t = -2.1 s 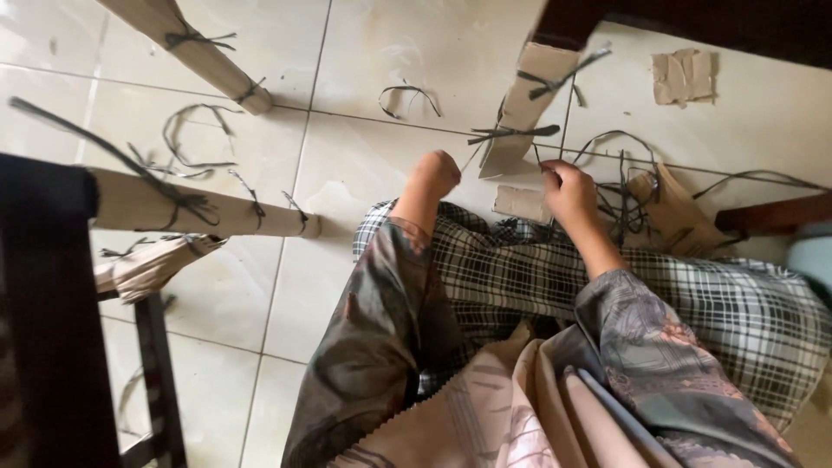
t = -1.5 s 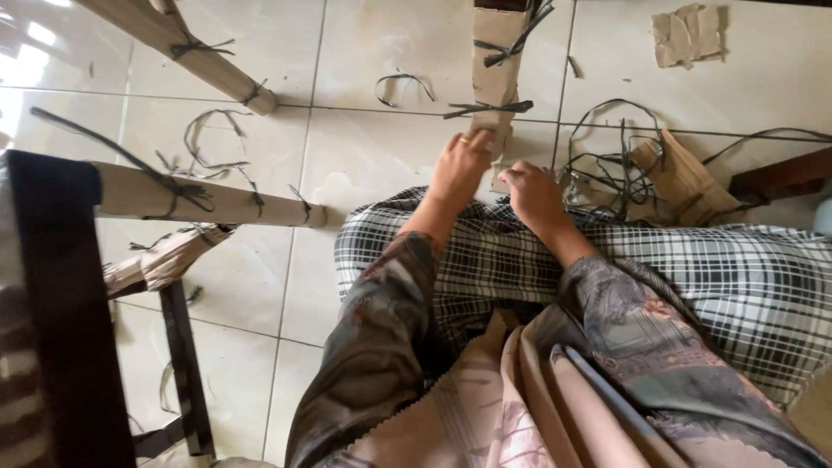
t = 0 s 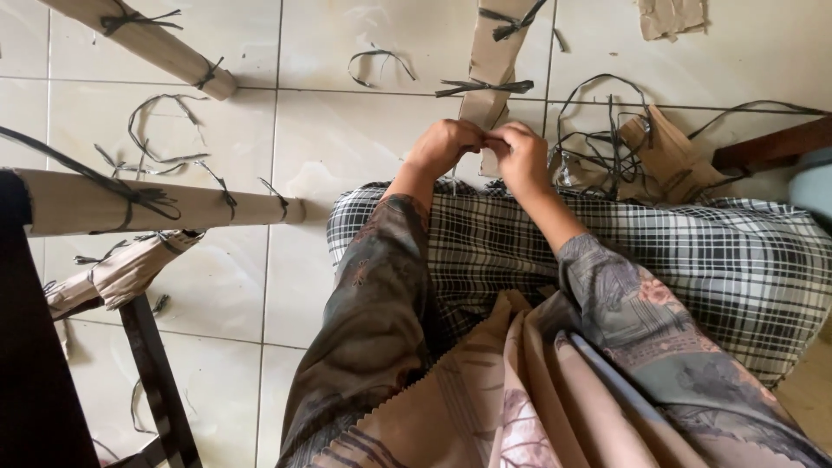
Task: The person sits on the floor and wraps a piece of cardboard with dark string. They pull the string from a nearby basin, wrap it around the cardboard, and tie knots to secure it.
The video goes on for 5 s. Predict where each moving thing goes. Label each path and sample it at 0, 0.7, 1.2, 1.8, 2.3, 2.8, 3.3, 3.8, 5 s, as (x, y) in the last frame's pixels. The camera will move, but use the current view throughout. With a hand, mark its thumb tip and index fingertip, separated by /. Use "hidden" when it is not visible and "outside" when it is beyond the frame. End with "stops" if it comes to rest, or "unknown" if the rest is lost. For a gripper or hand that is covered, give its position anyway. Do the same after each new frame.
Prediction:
dark string: (485, 135) (482, 138) (468, 134) (463, 128) (463, 138) (458, 137) (465, 136) stops
left hand: (483, 148)/(481, 153) (477, 138)/(474, 137) (465, 130)/(463, 128) (460, 125)/(455, 107) (450, 125)/(462, 140) (429, 108)/(446, 116) (453, 134)/(448, 138) (465, 132)/(460, 133) (463, 136)/(461, 143)
right hand: (484, 138)/(484, 136) (493, 156)/(493, 156) (472, 138)/(471, 139) (474, 137)/(469, 136) (470, 142)/(467, 140) (466, 148)/(465, 142) (474, 148)/(472, 145) (488, 135)/(485, 136) (479, 131)/(478, 139)

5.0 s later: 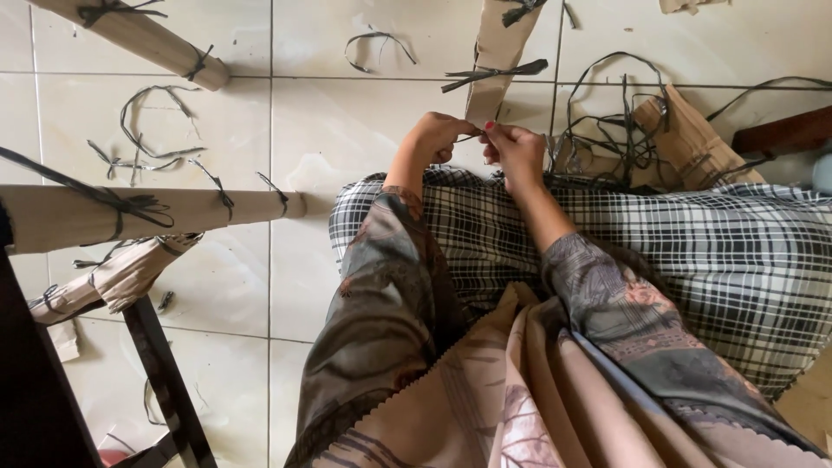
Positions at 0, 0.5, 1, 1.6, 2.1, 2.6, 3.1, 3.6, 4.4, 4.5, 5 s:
dark string: (477, 133) (480, 134) (486, 107) (492, 116) (507, 112) (510, 122) (499, 120) stops
left hand: (470, 129)/(469, 136) (474, 132)/(477, 128) (457, 108)/(463, 117) (472, 141)/(478, 146) (512, 121)/(504, 118) (496, 121)/(492, 120) (495, 121)/(491, 122) (493, 135)/(486, 128) (493, 131)/(489, 137) stops
right hand: (487, 123)/(486, 131) (476, 158)/(481, 162) (525, 130)/(516, 127) (506, 105)/(510, 111) (511, 106)/(515, 108) (539, 115)/(533, 129) (501, 112)/(504, 110) (497, 115)/(502, 115) (512, 117)/(503, 109) (510, 120)/(505, 107) (495, 113)/(503, 112)

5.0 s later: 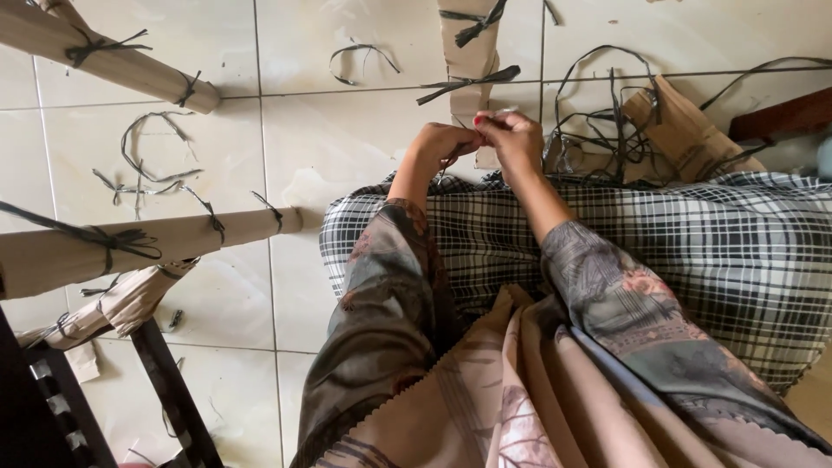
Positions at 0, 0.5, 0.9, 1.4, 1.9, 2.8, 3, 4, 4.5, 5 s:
dark string: (477, 129) (476, 134) (479, 132) (484, 130) (486, 127) (472, 113) (479, 112) (473, 131) (479, 122) (478, 121)
left hand: (475, 138)/(473, 143) (473, 141)/(469, 140) (472, 141)/(467, 140) (479, 135)/(477, 141) (487, 129)/(478, 133) (440, 127)/(462, 130) (473, 117)/(470, 125) stops
right hand: (475, 119)/(483, 117) (477, 122)/(479, 129) (487, 110)/(489, 132) (492, 109)/(506, 123) (513, 119)/(512, 114) (502, 101)/(487, 104) (501, 106)/(489, 108) (468, 137)/(475, 135) (470, 130)/(480, 125) (475, 120)/(487, 126)

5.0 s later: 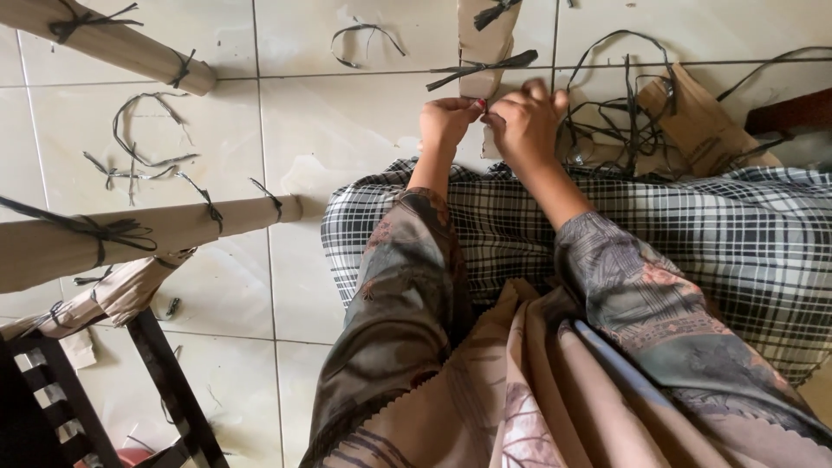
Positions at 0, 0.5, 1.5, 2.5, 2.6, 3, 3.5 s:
right hand: (482, 110)/(495, 117) (487, 114)/(488, 106) (480, 98)/(482, 112) stops

